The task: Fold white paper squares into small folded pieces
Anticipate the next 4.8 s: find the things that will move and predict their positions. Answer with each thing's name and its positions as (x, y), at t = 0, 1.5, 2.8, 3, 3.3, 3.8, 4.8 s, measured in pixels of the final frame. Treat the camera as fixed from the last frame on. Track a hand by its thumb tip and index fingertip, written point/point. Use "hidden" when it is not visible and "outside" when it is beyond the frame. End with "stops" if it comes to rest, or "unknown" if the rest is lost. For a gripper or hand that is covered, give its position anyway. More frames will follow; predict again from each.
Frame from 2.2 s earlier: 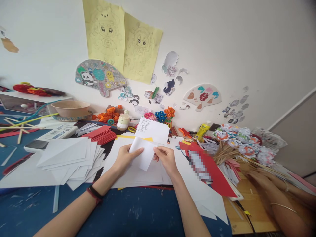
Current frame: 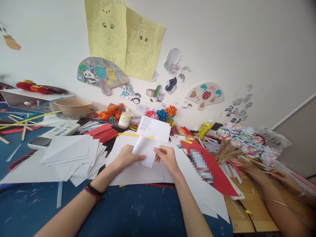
folded white paper square: (145, 151) (145, 154) (141, 160) (140, 160) (141, 159) (144, 156) (146, 152)
left hand: (146, 156)/(143, 157) (142, 145)/(140, 148) (136, 142)/(134, 147) (137, 143)/(129, 151) (136, 141)/(128, 151) (138, 145)/(130, 154) (134, 146)/(130, 155)
right hand: (156, 148)/(156, 155) (152, 155)/(153, 159) (148, 160)/(150, 164) (148, 160)/(150, 164) (149, 160)/(150, 164) (151, 156)/(152, 160) (152, 157)/(151, 162)

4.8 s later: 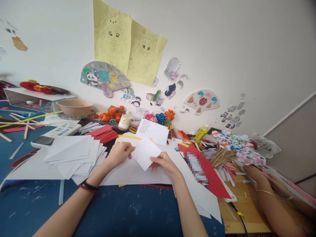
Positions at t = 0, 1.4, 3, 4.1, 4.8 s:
folded white paper square: (146, 153) (158, 158) (147, 152) (151, 158) (138, 164)
left hand: (134, 147)/(130, 156) (137, 143)/(134, 148) (142, 144)/(142, 147) (138, 148)/(139, 152) (139, 144)/(135, 152)
right hand: (151, 158)/(150, 163) (161, 144)/(162, 152) (154, 144)/(156, 153) (158, 144)/(156, 150) (149, 156)/(148, 160)

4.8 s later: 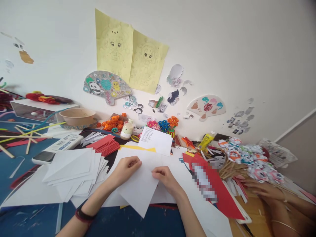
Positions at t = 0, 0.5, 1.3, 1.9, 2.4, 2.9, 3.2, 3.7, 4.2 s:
folded white paper square: (141, 184) (143, 192) (142, 175) (140, 178) (144, 173) (145, 175) (147, 172) (147, 173) (151, 178)
left hand: (142, 161)/(138, 169) (145, 168)/(143, 175) (136, 155)/(126, 167) (137, 157)/(137, 165) (139, 156)/(142, 162) (135, 163)/(143, 161) (138, 160)/(136, 165) (138, 161)/(135, 151) (149, 171)/(151, 168)
right hand: (153, 174)/(151, 178) (151, 176)/(151, 179) (157, 166)/(153, 167) (157, 171)/(152, 172) (158, 167)/(158, 169) (159, 166)/(158, 171) (157, 170)/(151, 165) (155, 169)/(150, 168) (155, 170)/(152, 170)

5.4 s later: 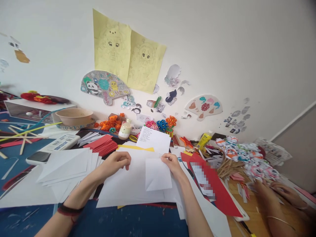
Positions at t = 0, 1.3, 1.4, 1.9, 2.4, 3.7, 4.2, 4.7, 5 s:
folded white paper square: (158, 174) (127, 169) (133, 169) (139, 189) (146, 181) (134, 171) (137, 175) (138, 174) (141, 178)
left hand: (132, 162)/(131, 166) (123, 150)/(121, 158) (128, 154)/(125, 161) (138, 173)/(140, 179) (130, 168)/(129, 175) unknown
right hand: (160, 158)/(160, 162) (151, 162)/(149, 168) (150, 161)/(147, 168) (141, 172)/(140, 176) (152, 164)/(152, 168) (151, 164)/(148, 170) (155, 171)/(144, 165) (157, 174)/(145, 161) (160, 169)/(150, 160)

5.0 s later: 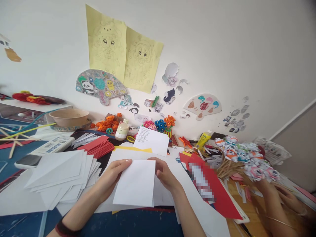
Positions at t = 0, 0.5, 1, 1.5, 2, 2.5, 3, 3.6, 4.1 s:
folded white paper square: (136, 182) (134, 182) (141, 177) (139, 171) (140, 187) (140, 195) (141, 195) (134, 179) (135, 175)
left hand: (133, 161)/(134, 168) (132, 161)/(134, 168) (132, 160)/(137, 160) (130, 160)/(127, 157) (138, 170)/(140, 172) (137, 174)/(137, 177) (140, 170)/(139, 175) (131, 164)/(129, 165) (128, 165)/(125, 172)
right hand: (156, 173)/(146, 162) (152, 178)/(145, 162) (151, 163)/(150, 163) (149, 163)/(152, 171) (143, 174)/(141, 176) (142, 176)/(138, 180) (142, 173)/(141, 177) (149, 163)/(148, 165) (149, 164)/(151, 154)

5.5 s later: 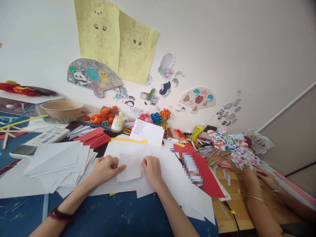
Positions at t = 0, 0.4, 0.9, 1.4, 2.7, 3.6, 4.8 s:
folded white paper square: (130, 167) (129, 167) (128, 156) (138, 166) (133, 164) (142, 176) (76, 160)
flat white paper sheet: (148, 181) (148, 181) (148, 181) (152, 183) (146, 180) (151, 172) (148, 179)
left hand: (124, 165)/(114, 170) (122, 168)/(110, 171) (122, 157)/(111, 166) (132, 164)/(120, 171) (124, 161)/(118, 171) (131, 167)/(130, 170) (77, 149)/(73, 141)
right hand: (147, 159)/(146, 165) (147, 159)/(146, 165) (155, 156)/(153, 152) (154, 155)/(155, 161) (153, 157)/(152, 164) (157, 150)/(156, 160) (154, 159)/(152, 156)

